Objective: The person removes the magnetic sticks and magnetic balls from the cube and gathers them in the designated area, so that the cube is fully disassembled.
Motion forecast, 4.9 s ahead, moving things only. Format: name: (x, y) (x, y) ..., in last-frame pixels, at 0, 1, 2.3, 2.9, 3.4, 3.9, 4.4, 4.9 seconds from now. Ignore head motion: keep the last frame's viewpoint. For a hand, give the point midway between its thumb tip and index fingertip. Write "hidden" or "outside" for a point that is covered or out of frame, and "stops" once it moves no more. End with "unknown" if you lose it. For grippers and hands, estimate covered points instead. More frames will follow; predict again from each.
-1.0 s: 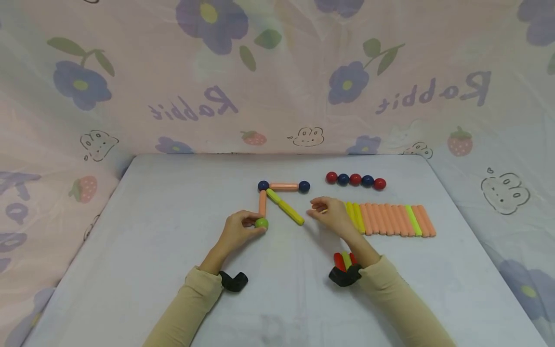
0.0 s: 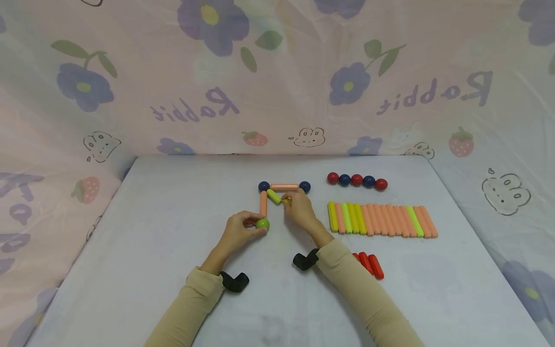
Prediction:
long yellow magnetic stick: (287, 200) (320, 202) (402, 214) (431, 215) (438, 222) stops
right hand: (286, 203) (315, 198) (397, 200) (431, 203) (442, 210) (441, 211) (413, 206) (354, 212)

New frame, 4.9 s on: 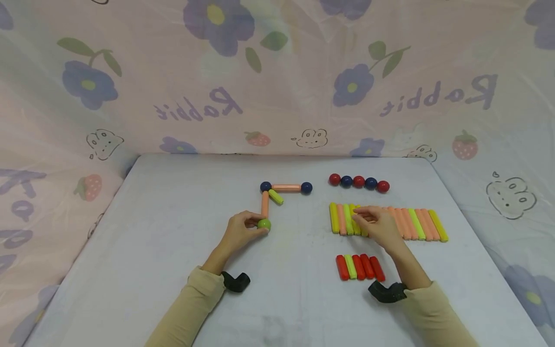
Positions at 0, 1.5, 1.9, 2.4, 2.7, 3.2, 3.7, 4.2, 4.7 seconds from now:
short lime green magnetic stick: (276, 197) (272, 195) (272, 195) (272, 196) (272, 197) (278, 204) (305, 211) (345, 229) (372, 250)
right hand: (357, 214) (271, 194) (270, 194) (271, 195) (271, 197) (277, 203) (302, 212) (343, 225) (372, 246)

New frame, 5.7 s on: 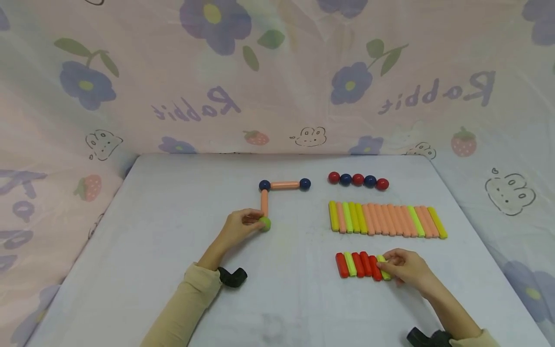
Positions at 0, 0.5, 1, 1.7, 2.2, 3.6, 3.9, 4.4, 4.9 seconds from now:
lime green magnetic ball: (265, 224) (265, 224) (265, 224) (271, 229) (285, 233) (306, 228) (324, 218) (364, 197) (394, 183)
long peach magnetic stick: (265, 203) (265, 203) (265, 203) (267, 211) (272, 218) (280, 223) (282, 224) stops
dark blue magnetic ball: (265, 185) (265, 185) (265, 185) (265, 192) (260, 201) (258, 213) (259, 218) (261, 224) (261, 224)
long peach magnetic stick: (285, 185) (285, 185) (285, 185) (285, 189) (277, 190) (268, 196) (267, 200) (265, 205) (265, 204)
dark blue magnetic ball: (305, 184) (305, 184) (305, 184) (304, 185) (292, 181) (277, 181) (272, 183) (269, 187) (266, 187)
left hand: (265, 221) (257, 198) (264, 182) (267, 190) (264, 199) (263, 213) (264, 219) (263, 226) (263, 228)
right hand: (385, 265) (369, 251) (281, 232) (270, 232) (283, 235) (301, 230) (319, 220) (363, 195) (394, 180)

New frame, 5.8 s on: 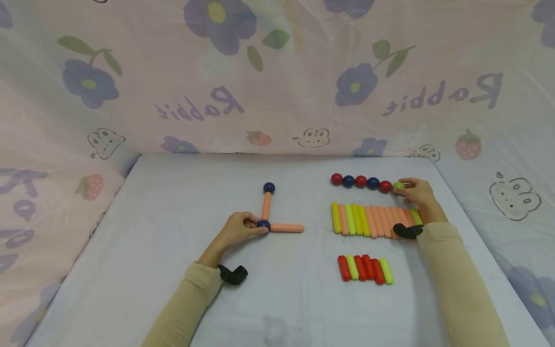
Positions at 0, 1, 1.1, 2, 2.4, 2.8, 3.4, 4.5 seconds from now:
long peach magnetic stick: (287, 227) (287, 227) (287, 227) (279, 227) (280, 226) (293, 223) (346, 220) (440, 213)
right hand: (402, 186) (332, 220) (318, 226) (274, 229) (277, 227) (286, 220) (340, 211) (441, 206)

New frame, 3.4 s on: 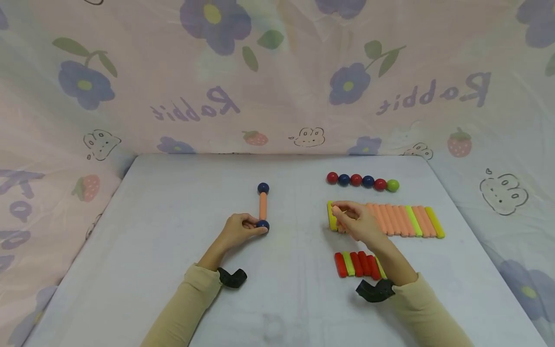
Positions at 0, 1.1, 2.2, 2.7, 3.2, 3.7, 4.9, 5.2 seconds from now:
long peach magnetic stick: (342, 217) (433, 209) (442, 222) stops
dark blue magnetic ball: (263, 227) (263, 226) (263, 226) (263, 225) (264, 226) (264, 225) (294, 224) (295, 223)
long peach magnetic stick: (263, 206) (262, 206) (263, 206) (263, 205) (264, 205) (264, 205) (271, 219) (272, 221)
dark blue magnetic ball: (263, 188) (263, 188) (262, 188) (264, 188) (265, 188) (264, 188) (249, 212) (247, 217)
left hand: (264, 229) (264, 229) (263, 229) (264, 228) (265, 227) (264, 209) (278, 220) (280, 221)
right hand: (336, 209) (434, 203) (449, 215) (410, 211) (304, 234) (266, 227) (289, 227) (291, 227)

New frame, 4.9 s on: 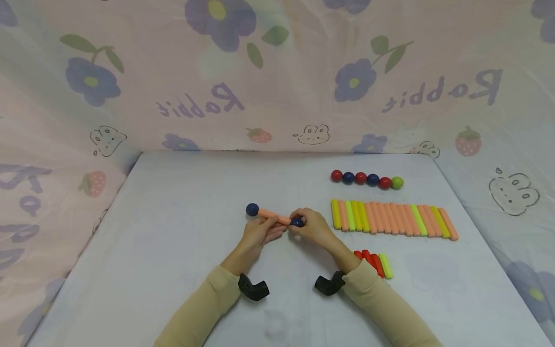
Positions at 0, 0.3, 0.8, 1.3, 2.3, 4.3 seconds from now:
dark blue magnetic ball: (297, 222) (299, 221) (301, 221) (301, 219) (351, 196) hidden
dark blue magnetic ball: (252, 209) (251, 215) (253, 221) stops
left hand: (282, 218) (283, 219) (277, 232) (269, 224) stops
right hand: (292, 225) (294, 225) (296, 225) (296, 225) (346, 196) unknown

